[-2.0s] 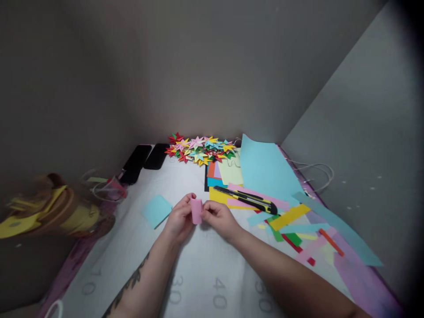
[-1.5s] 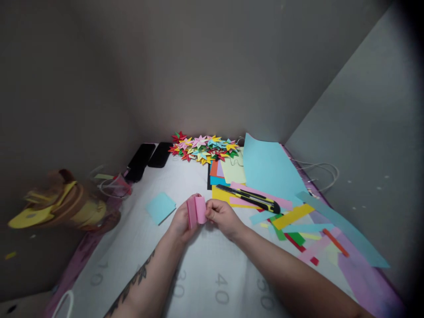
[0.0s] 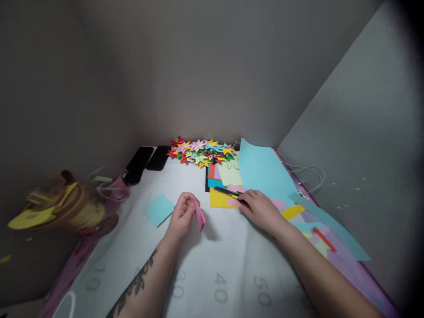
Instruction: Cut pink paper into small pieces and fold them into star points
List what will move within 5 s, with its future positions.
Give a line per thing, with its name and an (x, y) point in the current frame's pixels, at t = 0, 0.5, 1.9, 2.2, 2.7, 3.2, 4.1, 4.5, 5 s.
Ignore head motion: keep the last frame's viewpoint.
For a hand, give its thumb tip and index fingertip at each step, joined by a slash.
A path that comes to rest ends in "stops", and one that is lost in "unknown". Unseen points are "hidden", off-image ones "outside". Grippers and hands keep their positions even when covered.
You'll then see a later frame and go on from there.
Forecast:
small pink paper squares: (199, 215) (203, 218) (189, 208) (189, 208) (188, 208) (196, 216) stops
black and yellow utility knife: (242, 198) (246, 196) (239, 216) (239, 215) (238, 215) (238, 221) (225, 218) (219, 219) (220, 224)
left hand: (196, 201)/(195, 202) (197, 205)/(197, 204) (182, 198)/(182, 197) (181, 198)/(182, 197) (179, 198)/(182, 197) (188, 209)/(195, 205) (190, 213)/(196, 213) (194, 212)/(195, 210) (194, 212)/(194, 209)
right hand: (240, 203)/(237, 201) (252, 201)/(248, 191) (259, 225)/(253, 216) (260, 224)/(253, 215) (259, 225)/(252, 215) (251, 224)/(241, 217) (230, 218)/(219, 211) (223, 219)/(212, 213) (229, 226)/(217, 218)

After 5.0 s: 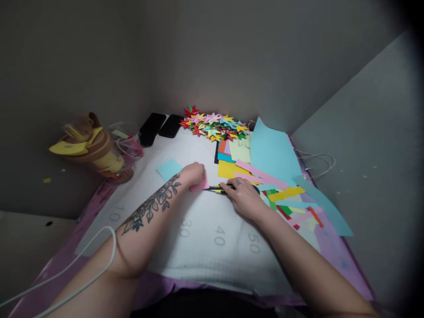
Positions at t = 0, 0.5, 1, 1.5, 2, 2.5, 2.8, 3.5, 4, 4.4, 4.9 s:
small pink paper squares: (201, 184) (202, 184) (200, 181) (200, 181) (200, 181) (201, 181) (200, 180) (208, 170) (221, 176) (218, 180) (221, 181)
black and yellow utility knife: (225, 189) (225, 200) (240, 189) (237, 190) (228, 193) (222, 194) (246, 167) (254, 170) (260, 170) stops
left hand: (201, 178)/(201, 176) (203, 177)/(202, 176) (197, 169)/(202, 172) (194, 172)/(198, 175) (198, 175)/(198, 176) (195, 173)/(199, 176) (197, 175)/(197, 169) (206, 168)/(207, 167) (219, 171)/(219, 167) (217, 169)/(213, 163) (222, 175)/(218, 163)
right hand: (232, 192)/(222, 185) (236, 204)/(225, 194) (246, 193)/(238, 184) (244, 194)/(236, 185) (233, 197)/(224, 187) (233, 198)/(222, 187) (251, 174)/(246, 164) (246, 174)/(245, 164) (233, 186)/(228, 187) (231, 187)/(226, 186) (236, 189)/(231, 187)

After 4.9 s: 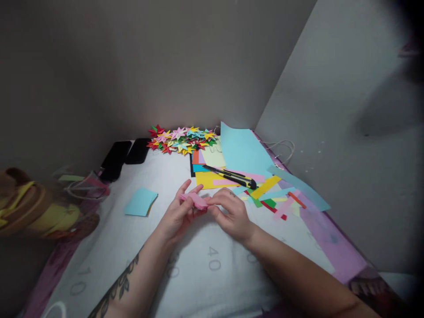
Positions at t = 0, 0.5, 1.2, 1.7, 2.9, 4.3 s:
small pink paper squares: (195, 201) (199, 204) (200, 208) (200, 210) (196, 206) (163, 189)
left hand: (193, 195)/(191, 180) (194, 199)/(196, 182) (195, 205)/(199, 184) (197, 207)/(200, 184) (195, 204)/(195, 182) (151, 185)/(164, 174)
right hand: (212, 206)/(206, 205) (216, 209)/(206, 211) (215, 212)/(208, 213) (216, 212)/(208, 213) (211, 215)/(204, 213) (232, 193)/(228, 175)

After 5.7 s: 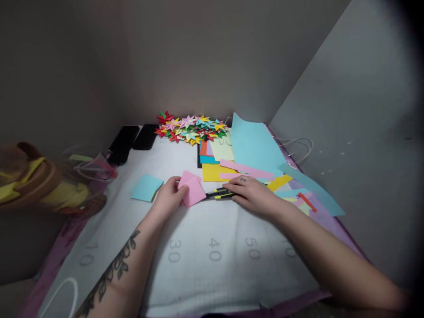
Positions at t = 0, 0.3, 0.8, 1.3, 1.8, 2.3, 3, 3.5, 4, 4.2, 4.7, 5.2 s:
small pink paper squares: (192, 188) (194, 189) (194, 191) (194, 191) (193, 191) (193, 191) (192, 188) (188, 181) (202, 192) (203, 193) (203, 198) (200, 194)
black and yellow utility knife: (226, 192) (222, 195) (219, 201) (218, 207) (208, 213) (232, 175) (243, 174) stops
left hand: (187, 187)/(184, 181) (188, 189)/(194, 189) (188, 191)/(195, 190) (188, 194)/(196, 192) (187, 193)/(195, 192) (191, 198)/(184, 186) (191, 194)/(183, 179) (189, 179)/(189, 183) (205, 191)/(203, 196) (206, 193)/(204, 197) (207, 196)/(203, 200) (203, 194)/(201, 195)
right hand: (234, 195)/(221, 188) (231, 197)/(220, 190) (231, 204)/(218, 196) (230, 210)/(219, 200) (227, 214)/(214, 207) (242, 178)/(235, 168) (211, 202)/(198, 197) (214, 193)/(212, 190) (212, 210)/(216, 212) (212, 213)/(216, 214) (213, 212)/(216, 212) (221, 215)/(211, 210)

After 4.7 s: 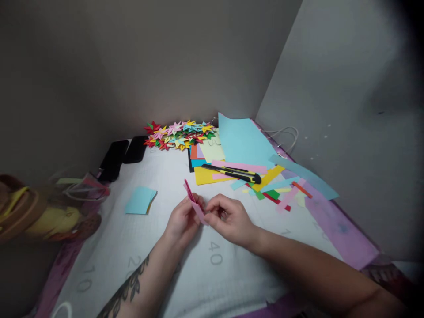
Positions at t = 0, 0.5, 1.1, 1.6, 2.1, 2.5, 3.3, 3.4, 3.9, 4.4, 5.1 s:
small pink paper squares: (195, 202) (192, 199) (183, 198) (180, 194) (176, 192) (175, 191) (176, 199) (177, 198) (188, 193) (202, 197) (199, 197)
left hand: (199, 199)/(196, 205) (196, 199)/(194, 199) (189, 196)/(185, 194) (183, 194)/(182, 193) (183, 194)/(179, 192) (183, 194)/(181, 195) (184, 194)/(179, 193) (183, 193)/(179, 192) (184, 191)/(185, 195) (196, 201)/(196, 193) (196, 195)/(196, 190)
right hand: (205, 216)/(208, 215) (213, 217)/(200, 214) (206, 225)/(191, 213) (201, 222)/(188, 209) (201, 225)/(190, 208) (200, 223)/(188, 208) (199, 224)/(187, 211) (198, 224)/(188, 211) (210, 207)/(210, 203) (209, 194)/(206, 190) (206, 196)/(202, 191)

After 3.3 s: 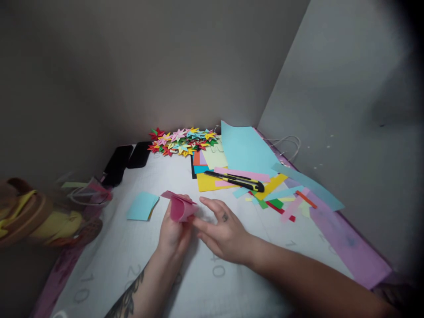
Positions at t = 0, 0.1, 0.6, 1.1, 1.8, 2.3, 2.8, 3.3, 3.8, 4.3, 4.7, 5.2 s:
small pink paper squares: (180, 206) (180, 205) (191, 200) (205, 204) (202, 205) (204, 205) (203, 203) (201, 209) (175, 181) (142, 176) (173, 188) (175, 185)
stack of light blue paper squares: (142, 207) (142, 207) (142, 207) (142, 207) (142, 207) (142, 207) (142, 207) (147, 209) (160, 184) (128, 186) (170, 184) (174, 182)
left hand: (187, 202)/(183, 200) (186, 200)/(182, 199) (187, 198)/(188, 202) (198, 208)/(199, 200) (199, 203)/(199, 197) (197, 200)/(202, 199) (182, 201)/(184, 204) (150, 214)/(142, 208) (169, 181)/(173, 181) (144, 178)/(141, 177) (177, 188)/(170, 181) (164, 180)/(172, 182)
right hand: (201, 233)/(190, 219) (201, 233)/(191, 219) (213, 216)/(214, 211) (211, 202)/(209, 198) (209, 203)/(205, 199) (212, 204)/(202, 199) (212, 199)/(216, 206) (209, 205)/(214, 210) (182, 175)/(186, 179) (192, 164)/(190, 168) (176, 188)/(175, 170) (179, 185)/(169, 179)

